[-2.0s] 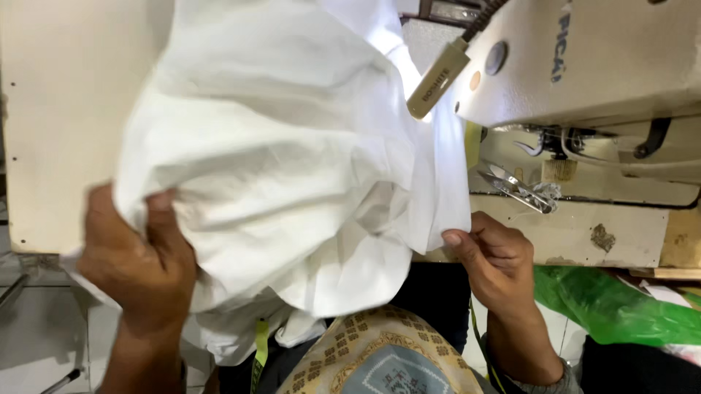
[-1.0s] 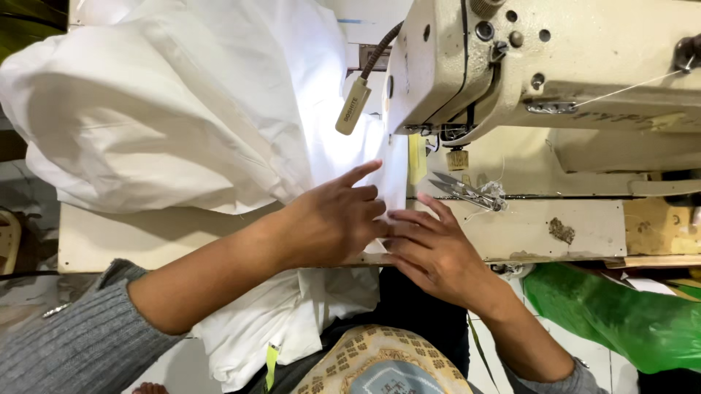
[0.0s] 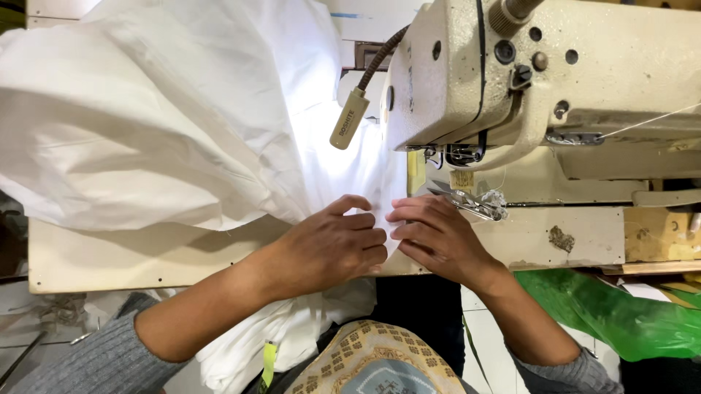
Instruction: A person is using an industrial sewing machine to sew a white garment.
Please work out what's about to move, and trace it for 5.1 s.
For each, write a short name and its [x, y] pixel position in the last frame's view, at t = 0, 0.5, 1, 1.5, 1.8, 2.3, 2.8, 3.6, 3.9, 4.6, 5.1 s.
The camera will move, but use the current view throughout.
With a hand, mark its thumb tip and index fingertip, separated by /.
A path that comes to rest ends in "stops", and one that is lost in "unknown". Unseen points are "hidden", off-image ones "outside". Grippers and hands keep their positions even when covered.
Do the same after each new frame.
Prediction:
left hand: [383, 258]/[372, 255] [384, 238]/[375, 229] [405, 263]/[390, 259] [385, 238]/[381, 235] [388, 249]/[386, 260] [394, 242]/[387, 239] [378, 241]/[382, 236] [410, 255]/[380, 259] [414, 266]/[390, 263] [391, 252]/[390, 263] [419, 256]/[394, 264]
right hand: [393, 240]/[392, 236] [393, 239]/[393, 238] [399, 224]/[398, 219] [416, 230]/[410, 228] [408, 231]/[395, 220] [406, 243]/[398, 234] [410, 240]/[398, 238] [402, 225]/[397, 211] [399, 231]/[395, 227] [419, 241]/[399, 231] [414, 224]/[416, 215]

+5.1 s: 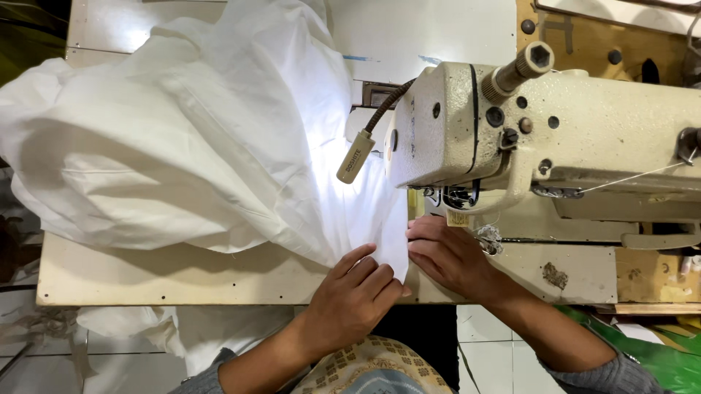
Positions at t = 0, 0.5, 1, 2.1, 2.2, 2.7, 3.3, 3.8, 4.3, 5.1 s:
white garment: [208, 146] [209, 146] [211, 145] [202, 149] [199, 150] [200, 146] [200, 147] [196, 149] stops
left hand: [410, 286]/[386, 293] [376, 269]/[382, 278] [374, 279]/[380, 285] [403, 290]/[383, 287] [404, 288]/[384, 287] [386, 269]/[389, 286] [370, 268]/[376, 282] [376, 275]/[384, 284] [382, 274]/[386, 284] [381, 271]/[387, 282]
right hand: [407, 254]/[409, 245] [414, 258]/[406, 252] [411, 246]/[391, 246] [391, 238]/[389, 233] [395, 235]/[390, 229] [412, 231]/[390, 230] [408, 262]/[388, 252] [391, 233]/[380, 237] [383, 237]/[390, 240] [401, 265]/[380, 251]

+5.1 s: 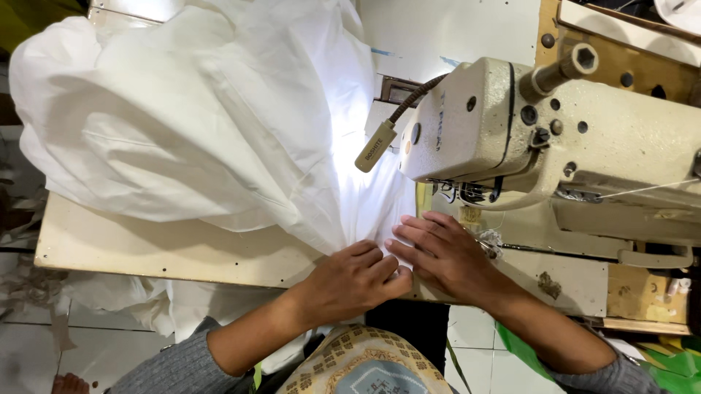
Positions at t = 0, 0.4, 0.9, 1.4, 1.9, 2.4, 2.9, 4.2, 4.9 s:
white garment: [217, 127] [218, 124] [218, 120] [222, 122] [218, 120] [215, 109] [211, 101] [224, 110] [228, 116]
left hand: [389, 264]/[395, 275] [383, 226]/[401, 200] [388, 238]/[406, 211] [373, 239]/[395, 220] [369, 222]/[398, 207] [385, 225]/[394, 199] [388, 206]/[391, 184] [352, 217]/[350, 219] [370, 288]/[366, 281]
right hand: [408, 261]/[388, 245] [406, 266]/[390, 246] [407, 267]/[390, 246] [406, 266]/[387, 242] [405, 259]/[387, 236] [405, 238]/[390, 216] [402, 222]/[387, 205] [383, 245]/[387, 245] [391, 260]/[384, 254]

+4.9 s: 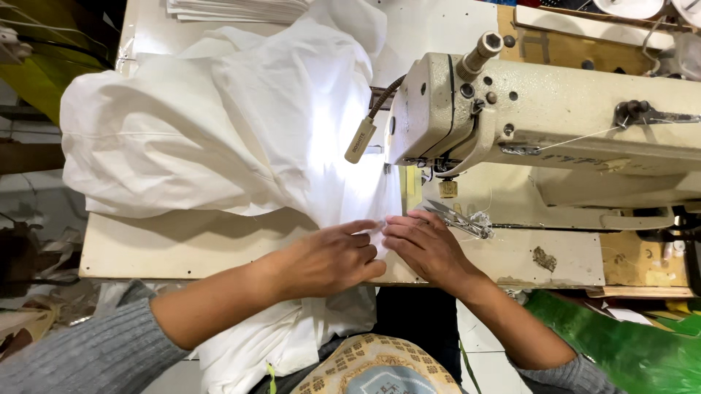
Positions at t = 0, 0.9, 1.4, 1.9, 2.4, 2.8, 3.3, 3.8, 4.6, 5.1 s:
left hand: [371, 270]/[367, 265] [373, 271]/[383, 262] [378, 264]/[390, 256] [384, 265]/[391, 257] [382, 259]/[387, 263] [384, 264]/[387, 262] [378, 248]/[387, 232] [375, 229]/[386, 225] [374, 242]/[393, 217] [374, 237]/[387, 220]
right hand: [389, 246]/[383, 242] [383, 221]/[384, 226] [376, 218]/[389, 221] [387, 221]/[391, 227] [394, 220]/[388, 232] [385, 221]/[385, 232] [401, 252]/[391, 243] [403, 246]/[389, 237] [405, 253]/[388, 238] [400, 253]/[382, 234]

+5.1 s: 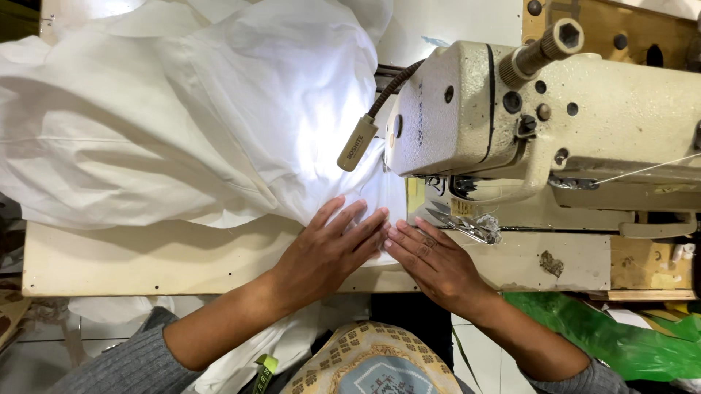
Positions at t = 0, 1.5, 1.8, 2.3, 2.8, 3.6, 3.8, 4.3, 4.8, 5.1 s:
white garment: [206, 127] [177, 97] [182, 96] [197, 108] [201, 133] [192, 155] [190, 155] [186, 155] stops
metal thread snips: [461, 222] [461, 222] [461, 222] [461, 222] [455, 225] [445, 231] [390, 208] [468, 262] [435, 232] [412, 217]
left hand: [373, 248]/[387, 228] [345, 118]/[357, 119] [346, 138]/[348, 143] [329, 184]/[319, 164] [364, 172]/[361, 163] [362, 209]/[353, 187] [361, 212]/[361, 177] [381, 215]/[386, 197] [380, 194]/[379, 191] [380, 192]/[387, 185]
right hand: [401, 264]/[382, 245] [383, 225]/[386, 207] [384, 253]/[388, 254] [397, 229]/[400, 228] [438, 239]/[437, 230] [413, 235]/[423, 203] [378, 206]/[379, 196] [424, 245]/[420, 257] [428, 245]/[437, 225] [401, 218]/[409, 208]

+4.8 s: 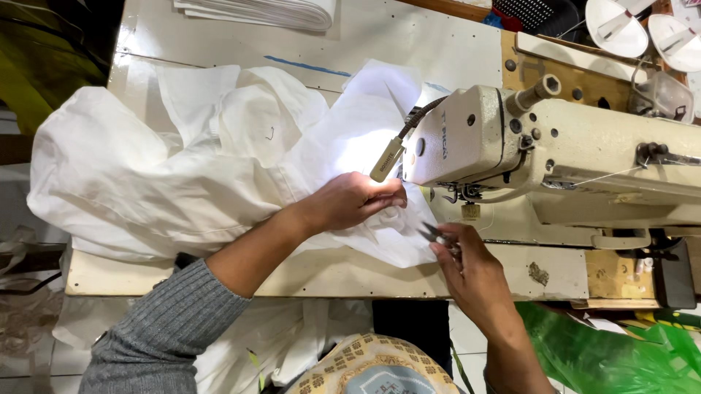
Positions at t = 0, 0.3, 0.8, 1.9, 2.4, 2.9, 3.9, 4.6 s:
white garment: [230, 164] [228, 166] [227, 166] [243, 157] stops
metal thread snips: [442, 239] [422, 226] [494, 236] [507, 232] [507, 232] [507, 232] [507, 232] hidden
left hand: [397, 204]/[395, 203] [396, 203]/[401, 197] [392, 213]/[402, 193] [392, 282]/[404, 262] [366, 264]/[375, 260] [403, 271]/[392, 270] [406, 268]/[401, 275] [391, 269]/[401, 276]
right hand: [438, 249]/[444, 233] [414, 226]/[419, 218] [477, 231]/[478, 224] [411, 267]/[401, 264] [404, 275]/[396, 273] [402, 246]/[404, 242] [408, 227]/[395, 228] [398, 235]/[399, 235]

